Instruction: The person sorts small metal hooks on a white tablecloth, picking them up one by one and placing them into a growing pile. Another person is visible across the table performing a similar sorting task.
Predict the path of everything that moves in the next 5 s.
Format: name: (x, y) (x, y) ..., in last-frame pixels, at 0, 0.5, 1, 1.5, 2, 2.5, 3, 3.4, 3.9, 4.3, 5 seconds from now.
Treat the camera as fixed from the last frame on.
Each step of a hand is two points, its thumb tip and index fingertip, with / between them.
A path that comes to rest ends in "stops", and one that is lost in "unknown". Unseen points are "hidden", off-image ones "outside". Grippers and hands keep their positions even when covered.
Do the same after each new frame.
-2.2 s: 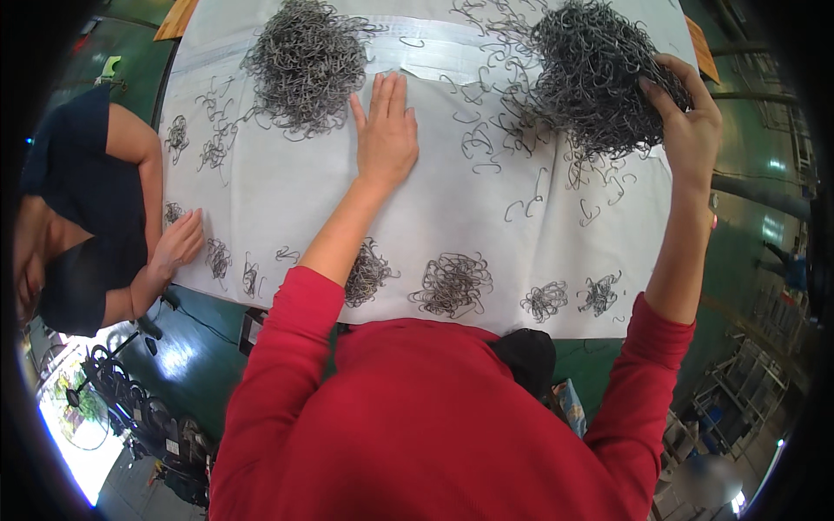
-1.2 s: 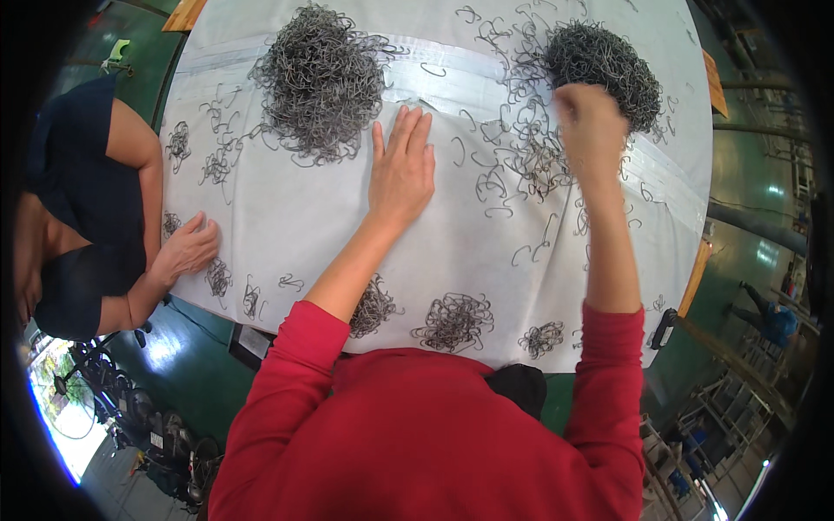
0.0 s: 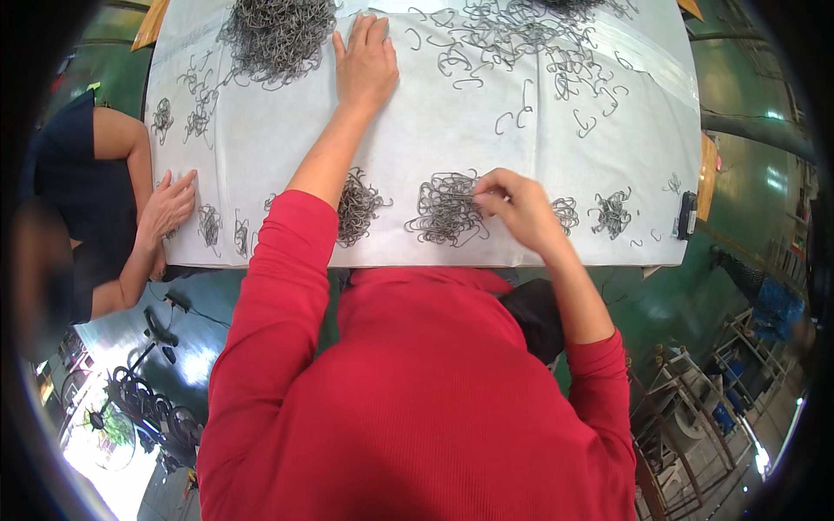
small metal hook: (526, 94) (526, 94) (528, 94) (577, 111) (614, 224) hidden hidden hidden hidden hidden hidden
small metal hook: hidden hidden hidden (611, 104) (611, 104) (608, 112) (610, 207) (603, 212) hidden hidden hidden
small metal hook: hidden hidden hidden hidden hidden hidden hidden hidden (588, 124) (565, 128) (561, 145)
left hand: (389, 42)/(383, 21) (385, 44)/(382, 24) (383, 46)/(380, 27) (383, 44)/(381, 23) (381, 42)/(379, 22) (377, 46)/(377, 25) (376, 43)/(375, 22) (375, 44)/(374, 23) (389, 51)/(387, 28) (517, 121)/(537, 137) (530, 122)/(550, 140)
right hand: (480, 198)/(480, 193) (419, 259)/(408, 230) (513, 107)/(520, 108) (570, 118)/(566, 128) (611, 221)/(610, 227) (609, 135)/(608, 127) (611, 210)/(615, 213) (602, 218)/(603, 218) (591, 135)/(593, 128) (580, 133)/(578, 128) (578, 142)/(575, 136)

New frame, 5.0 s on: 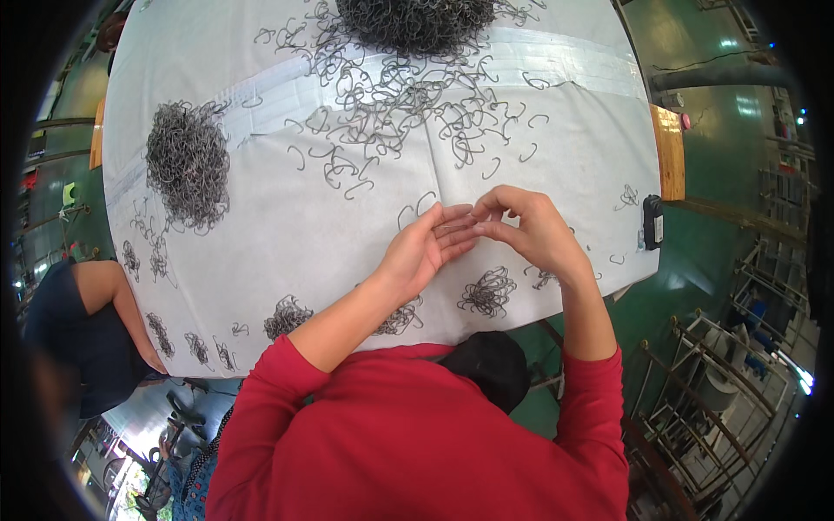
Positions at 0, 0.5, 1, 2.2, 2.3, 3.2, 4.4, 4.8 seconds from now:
small bunch of metal hooks: hidden (363, 238) (357, 287) (405, 237) (407, 234) (404, 197) (379, 227) (348, 233)
left hand: (437, 204)/(467, 212) (350, 204)/(379, 201) (341, 257)/(367, 250) (393, 209)/(428, 211) (394, 206)/(430, 208) (392, 169)/(425, 168) (365, 201)/(395, 200) (329, 209)/(359, 200)
right hand: (490, 215)/(488, 206) (509, 105)/(515, 100) (517, 149)/(505, 141) (504, 105)/(511, 107) (504, 103)/(512, 106) (478, 110)/(481, 108) (462, 95)/(472, 97) (491, 121)/(494, 118)

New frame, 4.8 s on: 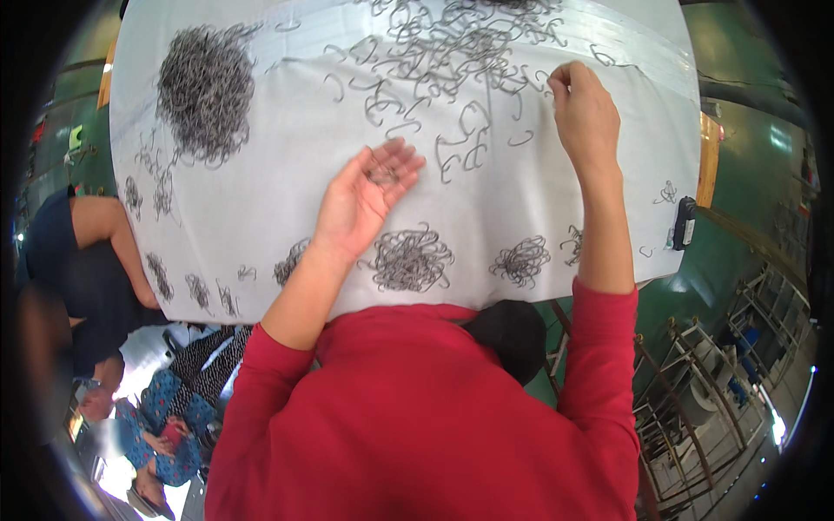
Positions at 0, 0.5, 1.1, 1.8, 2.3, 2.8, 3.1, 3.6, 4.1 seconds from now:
small bunch of metal hooks: (382, 176) (333, 187) (356, 180) (366, 178) (365, 180) (369, 180) (394, 180) (368, 175) (285, 196)
small metal hook: (551, 81) (421, 260) hidden hidden hidden hidden hidden hidden hidden
small metal hook: hidden hidden hidden hidden hidden (506, 53) (519, 90) hidden hidden
left hand: (364, 148)/(398, 142) (312, 166)/(341, 149) (337, 158)/(368, 144) (350, 153)/(383, 145) (348, 153)/(380, 146) (351, 154)/(385, 147) (379, 150)/(416, 147) (347, 149)/(381, 141) (260, 181)/(285, 163)
right hand: (553, 85)/(556, 82) (434, 265)/(431, 258) (474, 177)/(468, 153) (496, 147)/(506, 113) (504, 115)/(510, 100) (516, 66)/(512, 58) (518, 92)/(524, 85) (424, 138)/(423, 104) (396, 119)/(397, 115)

